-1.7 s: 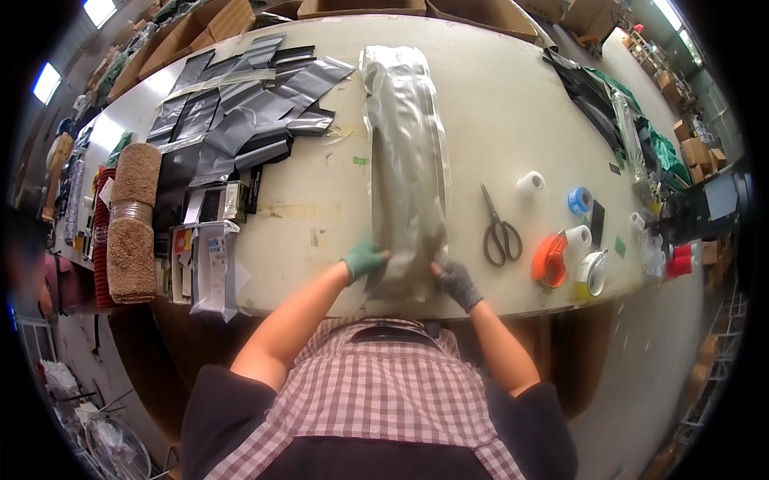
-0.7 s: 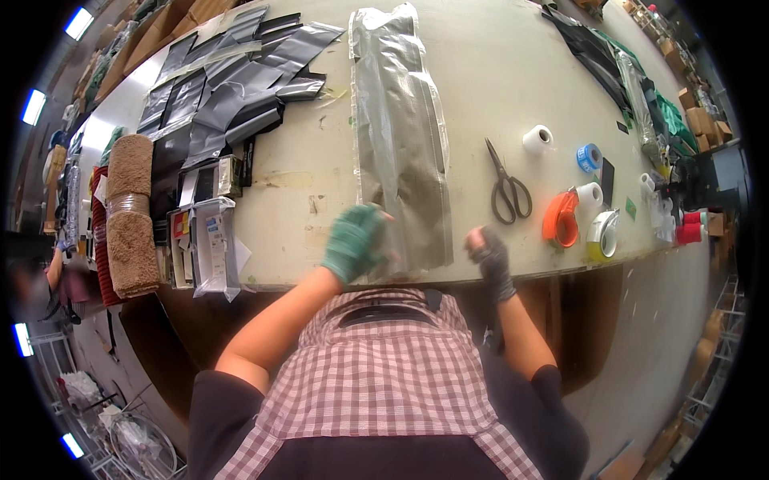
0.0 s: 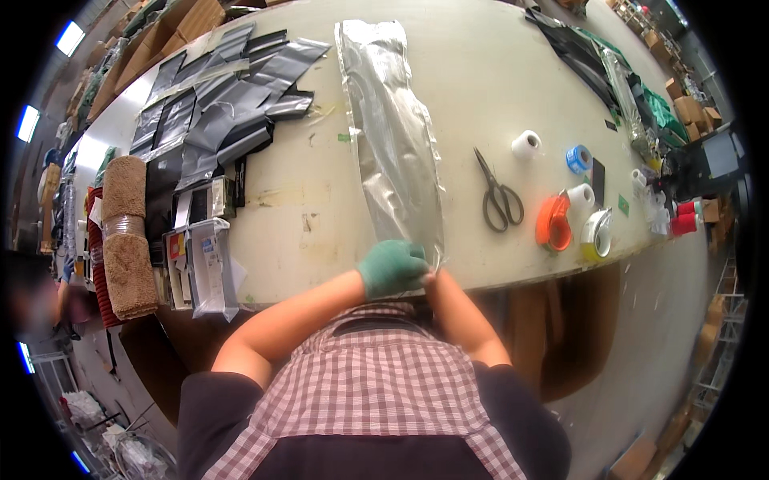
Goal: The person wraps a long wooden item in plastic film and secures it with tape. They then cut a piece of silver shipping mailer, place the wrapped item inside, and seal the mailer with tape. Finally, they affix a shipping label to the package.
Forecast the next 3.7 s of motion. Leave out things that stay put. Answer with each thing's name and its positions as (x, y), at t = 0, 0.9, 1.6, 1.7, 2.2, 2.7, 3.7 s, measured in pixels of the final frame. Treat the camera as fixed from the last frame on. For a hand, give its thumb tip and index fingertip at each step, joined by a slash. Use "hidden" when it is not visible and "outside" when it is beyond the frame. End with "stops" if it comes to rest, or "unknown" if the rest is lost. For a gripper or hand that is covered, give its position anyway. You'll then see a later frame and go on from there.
silver mailer package: (393, 144) (400, 162) (402, 144) (399, 136) (398, 132) (391, 165) (389, 135)
left hand: (424, 270)/(429, 256) (355, 150)/(363, 151) (369, 61)/(361, 79) (360, 57)/(355, 70) (361, 123)/(367, 130) (358, 262)/(358, 258) (354, 197)/(361, 208)
right hand: (394, 225)/(393, 215) (402, 243)/(403, 225) (410, 223)/(414, 202) (407, 212)/(411, 192) (409, 213)/(408, 190) (459, 304)/(451, 296) (438, 194)/(432, 208)

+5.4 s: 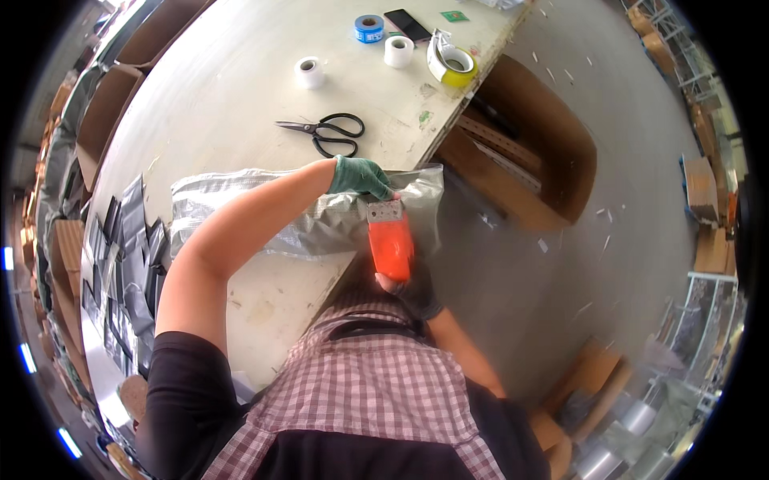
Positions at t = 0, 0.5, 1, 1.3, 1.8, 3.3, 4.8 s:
silver mailer package: (315, 222) (290, 211) (301, 217) (307, 223) (320, 216) (269, 196) (242, 212)
orange tape dispenser: (390, 242) (402, 254) (398, 273) (422, 240) (459, 184) (379, 75) (373, 93)
left hand: (396, 199)/(390, 204) (388, 178)/(387, 175) (374, 245)/(389, 201) (374, 263)/(396, 228) (380, 262)/(404, 231) (273, 189)/(235, 202) (276, 256)/(264, 237)
right hand: (377, 276)/(387, 254) (390, 287)/(392, 278) (422, 297)/(391, 290) (457, 216)/(413, 214) (524, 186)/(462, 178) (391, 93)/(391, 79) (300, 189)/(274, 200)

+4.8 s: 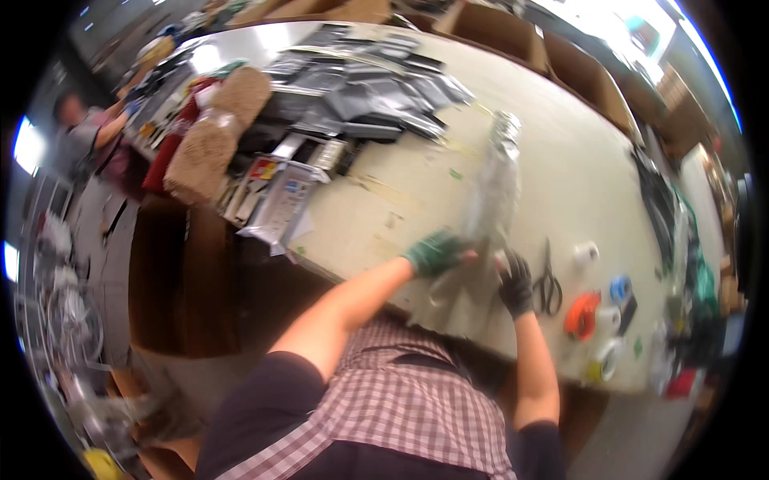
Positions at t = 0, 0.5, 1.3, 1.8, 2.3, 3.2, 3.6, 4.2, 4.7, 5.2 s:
silver mailer package: (483, 228) (484, 230) (487, 214) (500, 228) (492, 233) (491, 304) (489, 301) (490, 310) (493, 307) (487, 314)
orange tape dispenser: (583, 314) (583, 314) (583, 314) (583, 314) (583, 314) (586, 311) (569, 357) (574, 325) stops
white dispenser with yellow tape: (606, 360) (606, 360) (606, 360) (606, 360) (606, 360) (606, 360) (606, 360) (606, 360) (594, 378) (494, 359)
left hand: (446, 264)/(468, 254) (456, 248)/(470, 230) (464, 270)/(478, 259) (471, 262)/(473, 269) (468, 267)/(479, 247) (499, 372)/(520, 376) (482, 368)/(518, 365) (488, 360)/(515, 363) (484, 367)/(520, 364) (531, 353)/(511, 348)
right hand: (503, 276)/(496, 257) (503, 264)/(497, 245) (500, 276)/(498, 263) (521, 286)/(521, 279) (501, 288)/(503, 284) (571, 313)/(570, 330) (546, 358)/(547, 352) (587, 325)/(591, 337) (569, 381)/(570, 378) (466, 359)/(474, 360)

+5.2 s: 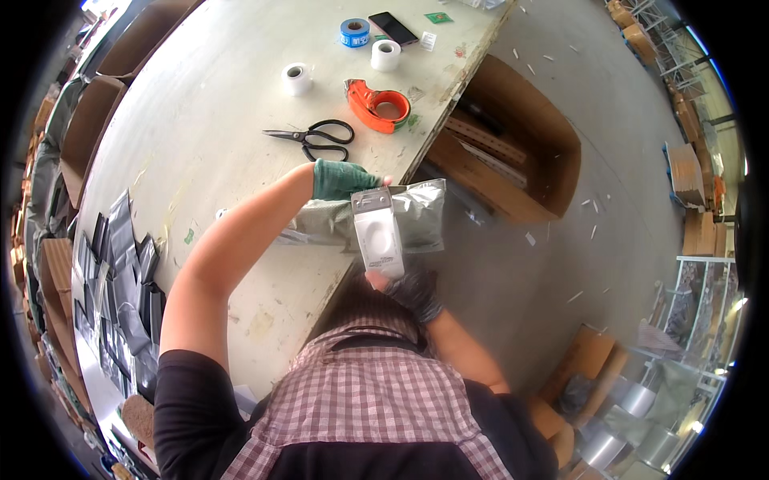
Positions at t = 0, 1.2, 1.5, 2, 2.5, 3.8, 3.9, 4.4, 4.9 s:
silver mailer package: (330, 223) (344, 245) (333, 198) (326, 218) (330, 219) (330, 219) (330, 219) (327, 222) (329, 208)
white dispenser with yellow tape: (379, 234) (427, 236) (412, 285) (471, 283) (426, 301) (418, 318) (422, 318) (417, 293) (442, 247)
left hand: (383, 181)/(375, 200) (363, 282)/(391, 258) (369, 235)/(380, 202) (363, 241)/(374, 199) (430, 248)/(425, 257) (422, 280)/(424, 278) (425, 257)/(427, 253) (399, 246)/(405, 191) (391, 246)/(398, 207)
right hand: (369, 277)/(374, 261) (461, 213)/(416, 218) (452, 263)/(415, 256) (486, 290)/(469, 261) (420, 323)/(415, 299) (404, 352)/(415, 313) (409, 349)/(415, 315) (437, 286)/(406, 291) (509, 238)/(436, 215)

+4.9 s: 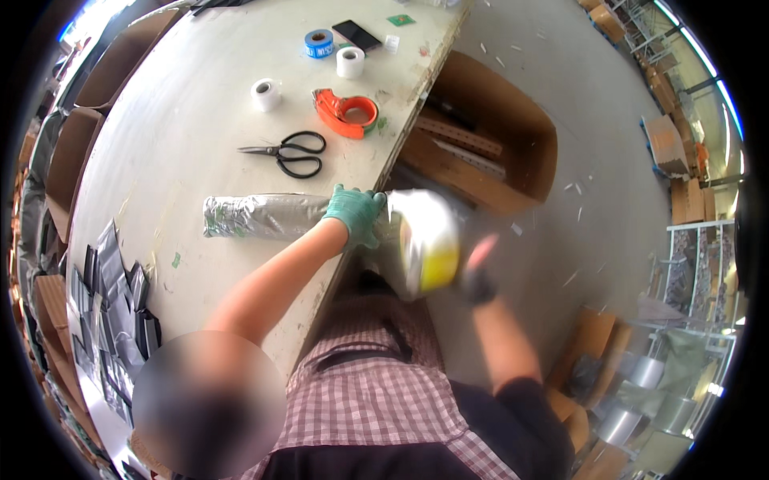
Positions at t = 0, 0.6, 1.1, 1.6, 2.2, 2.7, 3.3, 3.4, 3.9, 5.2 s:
silver mailer package: (312, 216) (316, 212) (321, 219) (235, 242) (220, 252) (223, 253) (210, 273) (211, 273) (209, 277) (181, 295)
white dispenser with yellow tape: (424, 242) (417, 295) (466, 235) (374, 81) stops
printed shipping label: hidden hidden hidden hidden (229, 410) (231, 409) (228, 411) (227, 411) (226, 414) (197, 300)
left hand: (377, 249)/(380, 209) (386, 233)/(381, 195) (414, 219)/(425, 172) (336, 272)/(347, 250) (261, 419)/(244, 410) (263, 422)/(249, 413) (258, 419)/(246, 411) (256, 420)/(244, 411) (253, 420)/(250, 421) (228, 350)/(232, 343)
right hand: (493, 228)/(417, 213) (434, 294)/(418, 285) (454, 227)/(457, 224) (360, 96)/(357, 82) (247, 288)/(220, 241) (261, 280)/(234, 244) (248, 285)/(234, 273) (253, 284)/(240, 274) (253, 286)/(244, 284) (208, 313)/(210, 311)

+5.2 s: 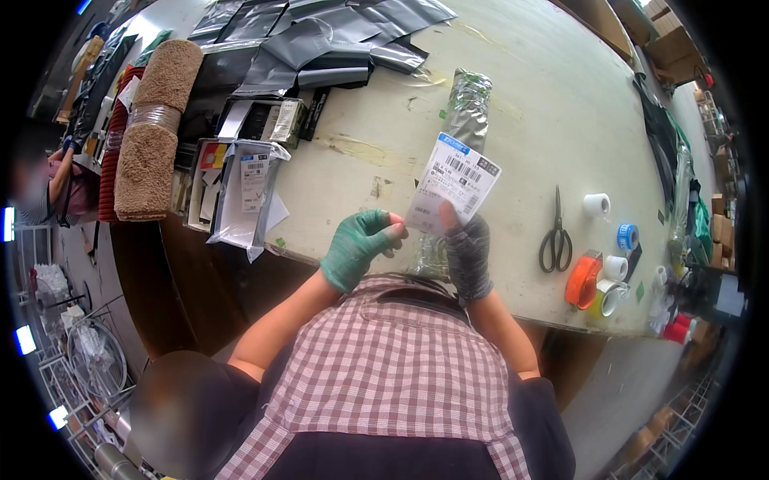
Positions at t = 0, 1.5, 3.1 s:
silver mailer package: (454, 162) (455, 178) outside
printed shipping label: (452, 186) (463, 162) hidden
left hand: (397, 228)/(399, 225) (258, 294)/(256, 284) unknown
right hand: (445, 206)/(435, 197) (455, 129)/(477, 104) (515, 75)/(540, 59)

